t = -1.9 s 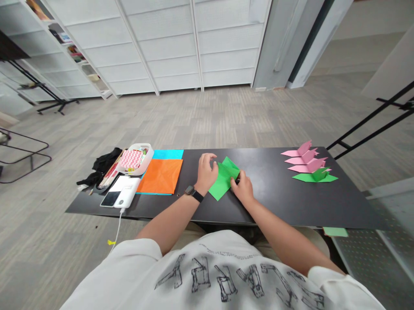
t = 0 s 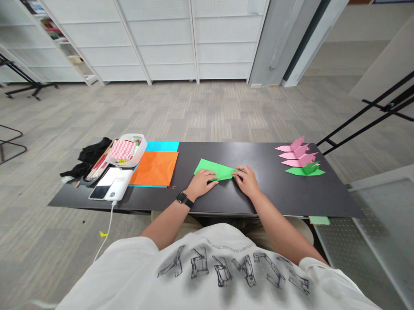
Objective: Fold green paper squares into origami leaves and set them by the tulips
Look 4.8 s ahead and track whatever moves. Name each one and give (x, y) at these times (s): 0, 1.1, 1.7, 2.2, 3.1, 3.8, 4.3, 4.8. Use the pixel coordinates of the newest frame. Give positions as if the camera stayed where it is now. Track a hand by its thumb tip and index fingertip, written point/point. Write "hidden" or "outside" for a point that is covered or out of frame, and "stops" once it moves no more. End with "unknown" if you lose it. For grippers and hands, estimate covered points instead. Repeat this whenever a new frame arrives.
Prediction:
right hand: (235, 175)/(232, 175) (234, 170)/(233, 171) (233, 169)/(232, 170) (232, 168)/(232, 170) (223, 180)/(219, 180) (227, 174)/(224, 174) (238, 167)/(235, 165) (220, 182)/(216, 181)

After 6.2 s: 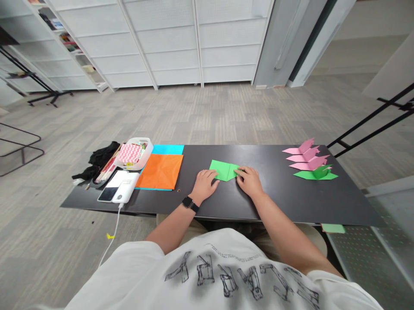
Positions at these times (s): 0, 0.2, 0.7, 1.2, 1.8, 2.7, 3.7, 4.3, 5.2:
green origami paper sheet: (223, 171) (220, 173) (217, 172) (222, 167) (223, 179) (221, 173) stops
left hand: (218, 181)/(219, 176) (223, 186)/(222, 178) (220, 184)/(221, 182) (210, 168)/(208, 163) (214, 182)/(218, 182) (222, 187)/(221, 185) stops
right hand: (238, 176)/(234, 172) (235, 178)/(230, 176) (233, 180)/(228, 176) (254, 166)/(250, 160) (242, 171)/(238, 169) (238, 174)/(236, 174) (235, 173)/(235, 174) (232, 170)/(233, 171) (230, 169)/(231, 170)

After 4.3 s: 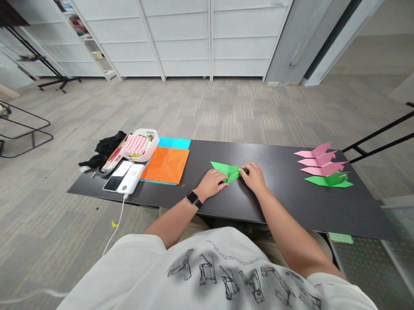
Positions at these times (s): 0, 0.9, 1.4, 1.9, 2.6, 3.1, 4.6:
right hand: (240, 169)/(241, 170) (237, 168)/(238, 169) (239, 166)/(238, 166) (233, 188)/(229, 182) (240, 184)/(235, 180) (250, 176)/(246, 171) (236, 184)/(229, 179)

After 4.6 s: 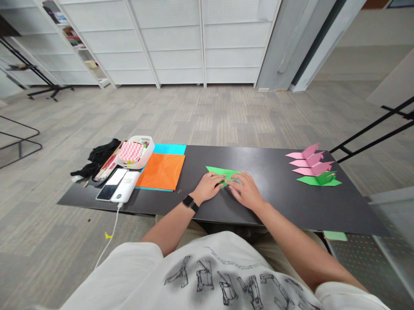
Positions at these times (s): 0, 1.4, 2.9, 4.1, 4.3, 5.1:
green origami paper sheet: (224, 175) (240, 151) (231, 151) (229, 175) stops
left hand: (222, 185)/(228, 180) (225, 161)/(220, 152) (219, 148)/(223, 151) (227, 166)/(230, 163) stops
right hand: (232, 187)/(224, 183) (247, 152)/(246, 154) (232, 164)/(231, 162) (235, 166)/(233, 163) stops

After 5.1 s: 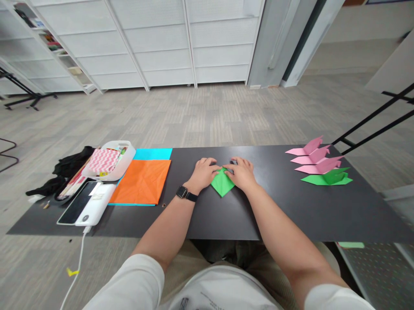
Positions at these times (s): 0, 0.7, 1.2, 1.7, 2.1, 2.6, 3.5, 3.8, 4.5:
green origami paper sheet: (223, 182) (220, 182) (221, 182) (223, 182) (224, 182) (225, 182) (218, 175) (218, 175) (222, 177)
left hand: (217, 172)/(222, 170) (203, 179)/(207, 177) (219, 174)/(224, 167) (221, 181)/(223, 169) (221, 181)/(223, 170) (221, 181)/(223, 172) (213, 175)/(217, 174) (216, 177)/(219, 172) (219, 182)/(223, 178)
right hand: (227, 171)/(224, 166) (225, 172)/(222, 168) (224, 172)/(221, 169) (227, 173)/(223, 170) (240, 181)/(235, 180) (237, 161)/(233, 158) (234, 172)/(225, 169) (232, 172)/(223, 169) (230, 172)/(226, 172)

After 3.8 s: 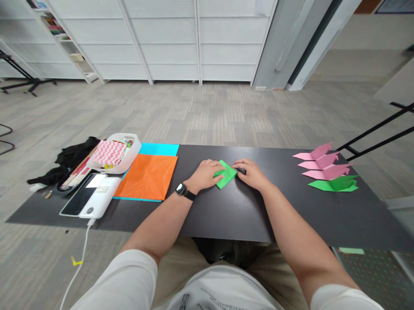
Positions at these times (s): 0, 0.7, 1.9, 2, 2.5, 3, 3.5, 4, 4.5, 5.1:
left hand: (223, 176)/(226, 171) (226, 181)/(230, 177) (229, 179)/(226, 176) (229, 179)/(226, 177) (227, 179)/(227, 171) (227, 180)/(227, 171) (225, 175)/(227, 170) (223, 174)/(227, 170) (226, 177)/(227, 170) (229, 187)/(228, 171)
right hand: (239, 172)/(230, 168) (238, 172)/(233, 172) (234, 169)/(233, 169) (234, 169)/(233, 169) (232, 168)/(230, 167) (235, 166)/(234, 166) (234, 169)/(233, 169) (229, 181)/(229, 182) (230, 177)/(230, 177) (234, 166)/(236, 167)

